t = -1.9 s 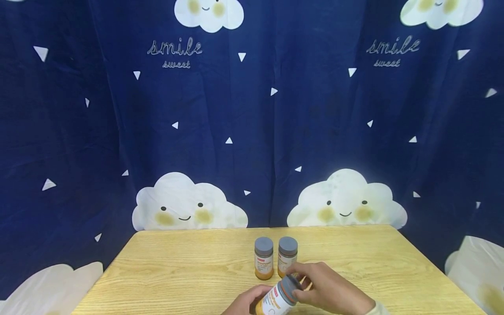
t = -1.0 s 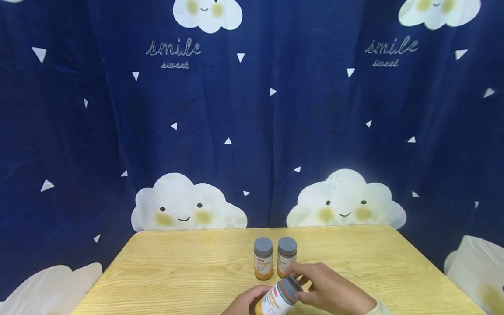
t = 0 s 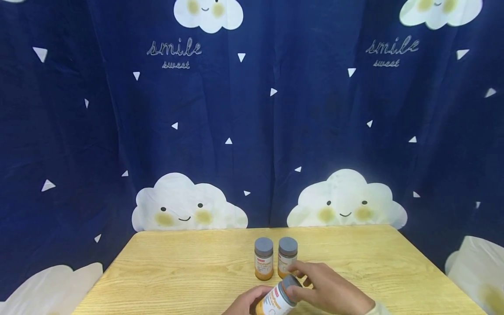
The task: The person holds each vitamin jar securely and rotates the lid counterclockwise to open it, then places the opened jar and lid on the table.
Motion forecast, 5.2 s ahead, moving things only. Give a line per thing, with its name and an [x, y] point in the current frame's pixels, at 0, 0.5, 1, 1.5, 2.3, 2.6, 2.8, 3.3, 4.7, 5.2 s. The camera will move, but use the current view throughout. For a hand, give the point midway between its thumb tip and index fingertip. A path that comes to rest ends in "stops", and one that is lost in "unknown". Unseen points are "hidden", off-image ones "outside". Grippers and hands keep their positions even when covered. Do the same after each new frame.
white and orange vitamin jar: [273, 304] [274, 304] [274, 305] [274, 304] [274, 304] [274, 304] [274, 304] [274, 303] [267, 291] [253, 275]
gray lid with orange inside: [291, 290] [293, 292] [293, 294] [293, 293] [293, 293] [293, 293] [294, 291] [296, 288] [299, 282] [295, 282]
left hand: [278, 301] [278, 303] [278, 302] [278, 303] [278, 303] [278, 303] [278, 302] [278, 302] [270, 289] [258, 274]
right hand: [287, 283] [291, 282] [288, 286] [289, 289] [287, 293] [287, 293] [289, 293] [292, 289] [296, 286] [294, 286]

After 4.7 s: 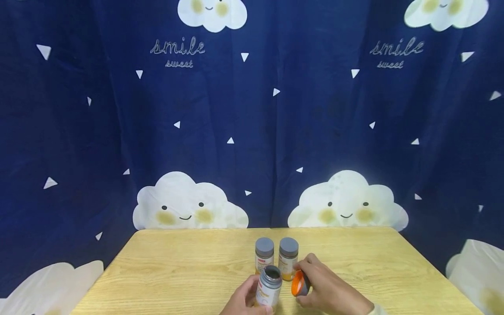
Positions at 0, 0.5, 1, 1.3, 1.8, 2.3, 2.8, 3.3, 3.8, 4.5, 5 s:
white and orange vitamin jar: [268, 291] [254, 275] [234, 261] [227, 256] [225, 258] stops
gray lid with orange inside: [300, 283] [296, 283] [299, 287] [300, 292] [298, 301] stops
left hand: [271, 289] [259, 274] [239, 261] [233, 257] stops
right hand: [297, 287] [295, 287] [297, 289] [299, 293] [300, 302] [302, 306] [303, 306] [302, 307] [301, 306] stops

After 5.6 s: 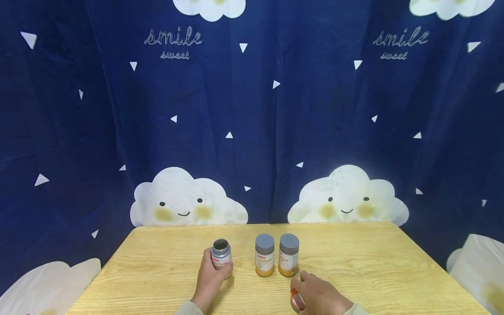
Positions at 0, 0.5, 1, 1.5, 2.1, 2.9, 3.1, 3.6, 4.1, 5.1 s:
vitamin jar with gray lid: [265, 255] [265, 255] [265, 255] [265, 255] [265, 255] [265, 255] [265, 255] [265, 255] [264, 254] [262, 268]
left hand: [228, 255] [228, 255] [229, 255] [225, 245] [230, 227] [263, 244] [264, 244] [266, 249] [268, 250] [266, 262]
right hand: [300, 304] [297, 307] [293, 306] [299, 304] [294, 300] [291, 296] [292, 294] [292, 291] stops

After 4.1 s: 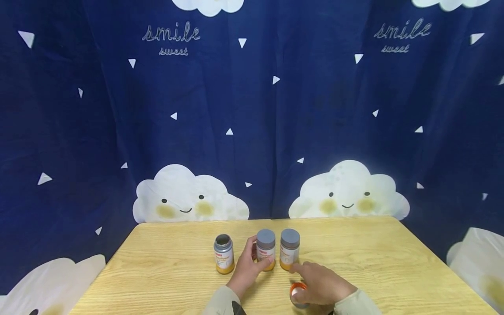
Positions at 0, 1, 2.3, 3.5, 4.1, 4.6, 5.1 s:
vitamin jar with gray lid: [265, 249] [263, 263] [271, 283] [274, 285] stops
left hand: [269, 245] [267, 258] [274, 279] [275, 283] [274, 285] stops
right hand: [293, 284] [292, 282] [279, 270] [281, 274] stops

